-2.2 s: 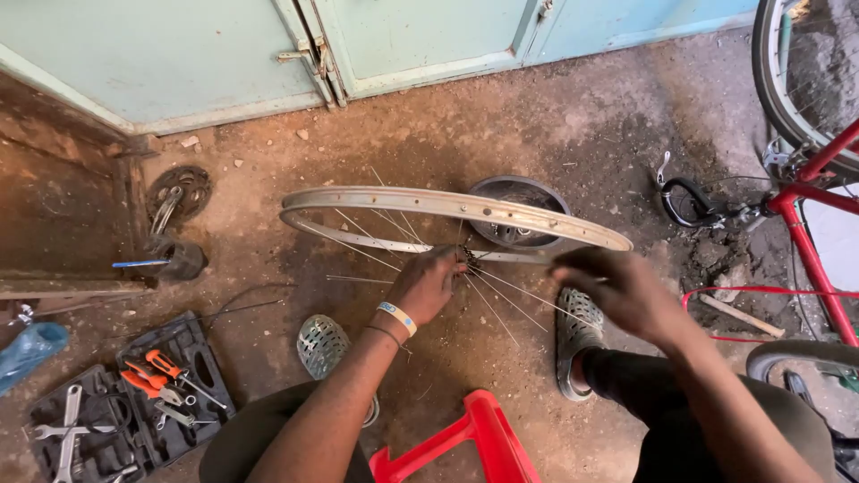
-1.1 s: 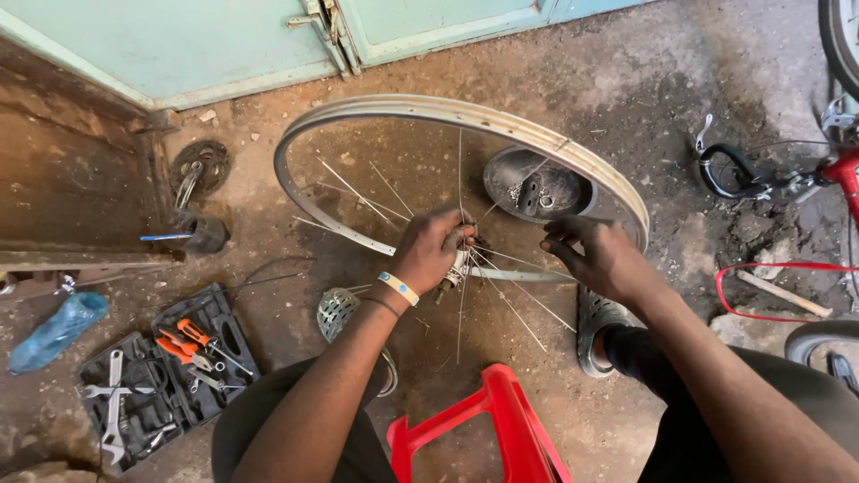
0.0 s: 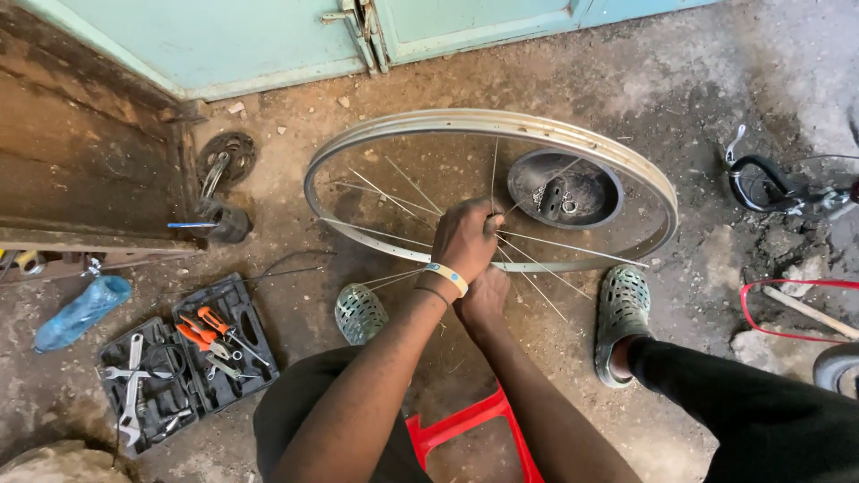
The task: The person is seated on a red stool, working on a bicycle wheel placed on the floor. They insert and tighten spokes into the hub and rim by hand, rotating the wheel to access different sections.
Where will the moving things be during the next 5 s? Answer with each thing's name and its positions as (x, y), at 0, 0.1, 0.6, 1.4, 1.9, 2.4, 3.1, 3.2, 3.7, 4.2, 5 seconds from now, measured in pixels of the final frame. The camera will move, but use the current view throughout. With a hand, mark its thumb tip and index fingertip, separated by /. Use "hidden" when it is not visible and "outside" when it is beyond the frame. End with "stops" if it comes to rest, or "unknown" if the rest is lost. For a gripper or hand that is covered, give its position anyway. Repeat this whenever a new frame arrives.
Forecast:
silver bicycle wheel with loose spokes: (489, 199) (491, 202) (467, 207) (447, 200) (443, 200) (446, 197) (424, 206) (420, 208) (428, 202) (406, 198) (383, 195)
left hand: (497, 220)/(496, 224) (498, 221)/(498, 222) (473, 194)/(486, 199) (396, 226)/(396, 204) (448, 208)/(447, 208) (452, 200)/(455, 203) (419, 176)/(425, 183) (413, 167)/(417, 169) (418, 209)/(424, 197) (354, 141)/(331, 128) (345, 141)/(328, 137)
right hand: (462, 278)/(467, 271) (459, 280)/(468, 267) (449, 253)/(453, 256) (450, 231)/(450, 232) (529, 238)/(535, 256) (400, 268)/(404, 274) (407, 244)/(415, 247) (405, 242)/(412, 244) (421, 234)/(421, 232) (412, 222)/(420, 226) (354, 190)/(349, 202)

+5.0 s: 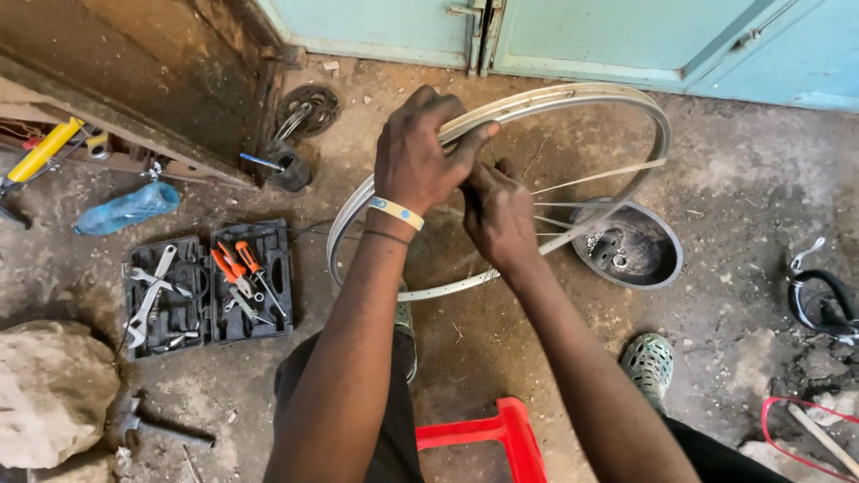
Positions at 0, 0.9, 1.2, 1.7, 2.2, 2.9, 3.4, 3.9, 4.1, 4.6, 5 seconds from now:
silver bicycle wheel with loose spokes: (497, 192) (511, 196) (510, 194) (507, 193) (511, 194) (513, 193) (509, 193) (497, 194) (509, 196) stops
left hand: (497, 128)/(463, 120) (510, 125)/(483, 133) (514, 123)/(482, 135) (512, 128)/(482, 138) (521, 127)/(482, 141) (525, 131)/(490, 140) (523, 129)/(485, 139) (525, 134)/(503, 135) (528, 133)/(493, 142) (536, 126)/(494, 135) (537, 126)/(500, 132)
right hand: (466, 177)/(456, 188) (564, 279)/(571, 269) (442, 249)/(465, 245) (459, 226)/(466, 233) (459, 243)/(464, 241) (472, 232)/(479, 243) (470, 255)/(472, 246) (570, 240)/(547, 221) (568, 223)/(558, 215) (572, 234)/(574, 228) (625, 272)/(645, 268)

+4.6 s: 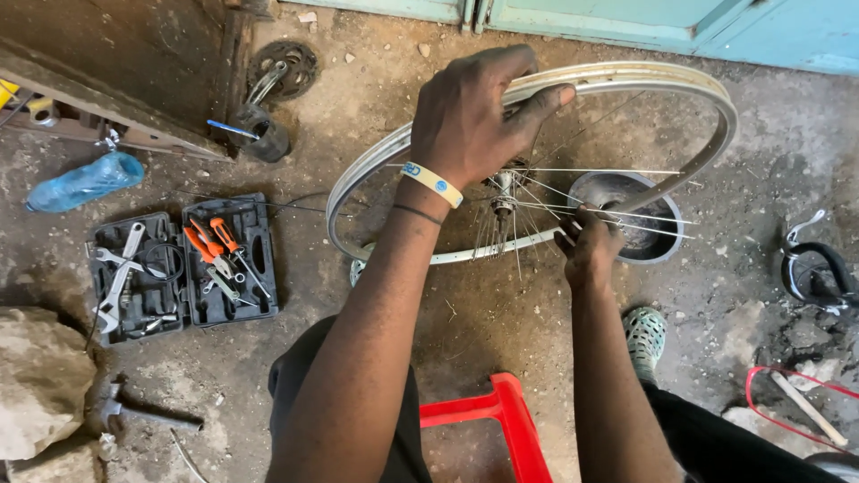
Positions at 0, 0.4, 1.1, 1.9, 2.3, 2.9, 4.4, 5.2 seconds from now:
silver bicycle wheel with loose spokes: (526, 169) (525, 169) (522, 168) (536, 177) (547, 173) (552, 167) (524, 177) (528, 182)
left hand: (569, 94)/(511, 103) (572, 94)/(519, 99) (574, 87)/(539, 88) (555, 100)/(515, 94) (540, 81)/(506, 85) (559, 170)/(554, 163) (511, 205)/(528, 205) (521, 202)/(538, 205)
right hand: (579, 211)/(581, 205) (634, 252)/(655, 248) (593, 205)/(593, 201) (698, 179)/(703, 195) (697, 190)/(682, 173) (687, 192)/(685, 202) (569, 305)/(567, 303) (496, 237)/(484, 232)

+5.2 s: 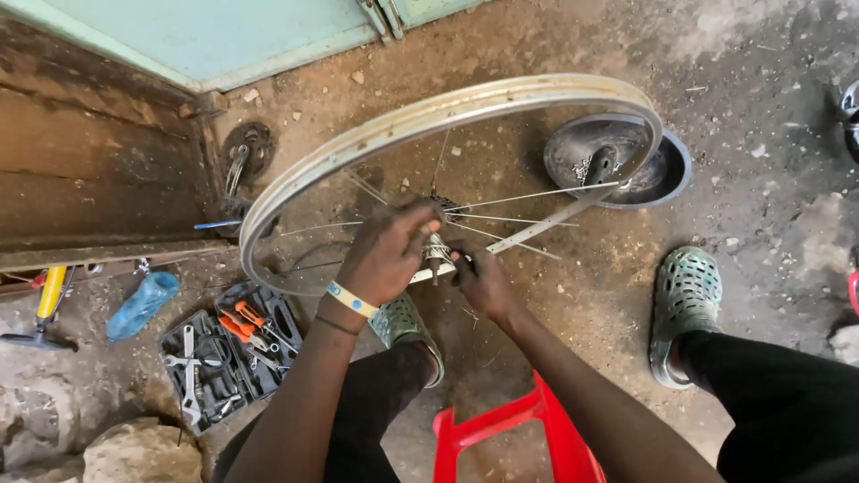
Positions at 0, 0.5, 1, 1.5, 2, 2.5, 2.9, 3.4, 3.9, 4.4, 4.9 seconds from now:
silver bicycle wheel with loose spokes: (447, 192) (450, 200) (457, 198) (455, 199) (453, 211) (496, 213) (488, 207) (565, 209) (541, 230) (553, 270) (556, 298)
left hand: (427, 225)/(449, 221) (419, 211)/(426, 235) (431, 211)/(442, 237) (426, 216)/(441, 233) (448, 233)/(441, 255) (442, 235)/(455, 247) (479, 233)/(488, 248) (532, 242)/(543, 256) (463, 258)/(484, 259) (453, 290)/(479, 289) (458, 294)/(470, 305)
right hand: (448, 253)/(439, 248) (433, 257)/(432, 249) (442, 262)/(439, 253) (460, 250)/(464, 247) (650, 162)/(661, 158) (709, 162)/(709, 153) (664, 201)/(681, 173) (796, 144)/(781, 135) (666, 299)/(694, 191) (539, 304)/(536, 299) (473, 281)/(478, 279)

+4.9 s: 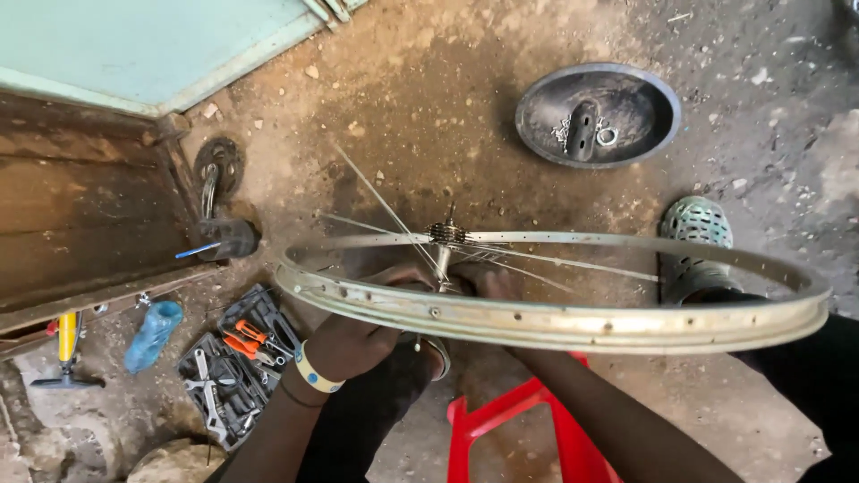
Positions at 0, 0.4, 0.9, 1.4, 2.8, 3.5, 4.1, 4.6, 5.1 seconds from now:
silver bicycle wheel with loose spokes: (530, 284) (532, 285) (528, 287) (526, 288) (530, 291) (525, 281) (524, 263) (516, 236) (496, 251)
left hand: (408, 305)/(420, 316) (415, 305)/(429, 280) (409, 297)/(424, 302) (420, 287)/(428, 306) (428, 280)/(435, 288) (423, 277)/(424, 297) (378, 304)/(389, 297) (381, 270)/(394, 265) (302, 290)/(348, 276)
right hand: (449, 273)/(455, 270) (452, 293)/(442, 270) (465, 283)/(469, 284) (473, 278)/(478, 281) (436, 287)/(416, 269) (502, 277)/(485, 274) (553, 283)/(551, 283) (617, 239)/(592, 254) (576, 235)/(559, 247)

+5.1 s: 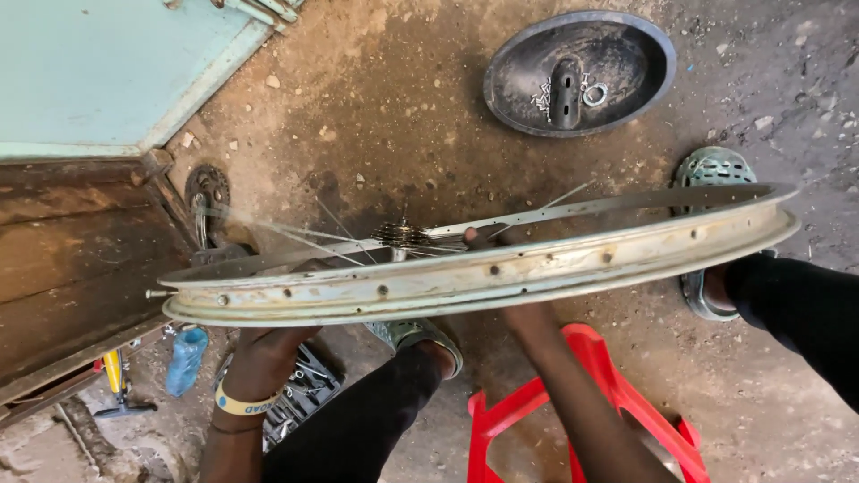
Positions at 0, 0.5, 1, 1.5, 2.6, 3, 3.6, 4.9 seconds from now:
silver bicycle wheel with loose spokes: (472, 262) (491, 264) (493, 271) (456, 225) (388, 202) (391, 213) (372, 217) (387, 184)
left hand: (280, 327)/(321, 309) (312, 326)/(337, 322) (314, 319)/(340, 312) (337, 278)/(362, 262) (377, 240)/(396, 236) (385, 246)/(398, 243) (389, 275)/(387, 257) (437, 257)/(449, 261)
right hand: (556, 235)/(540, 250) (526, 240)/(520, 248) (447, 259)/(446, 267) (418, 268)/(418, 270) (363, 274)/(371, 257) (344, 279)/(367, 270) (366, 322)/(391, 321) (603, 59)/outside

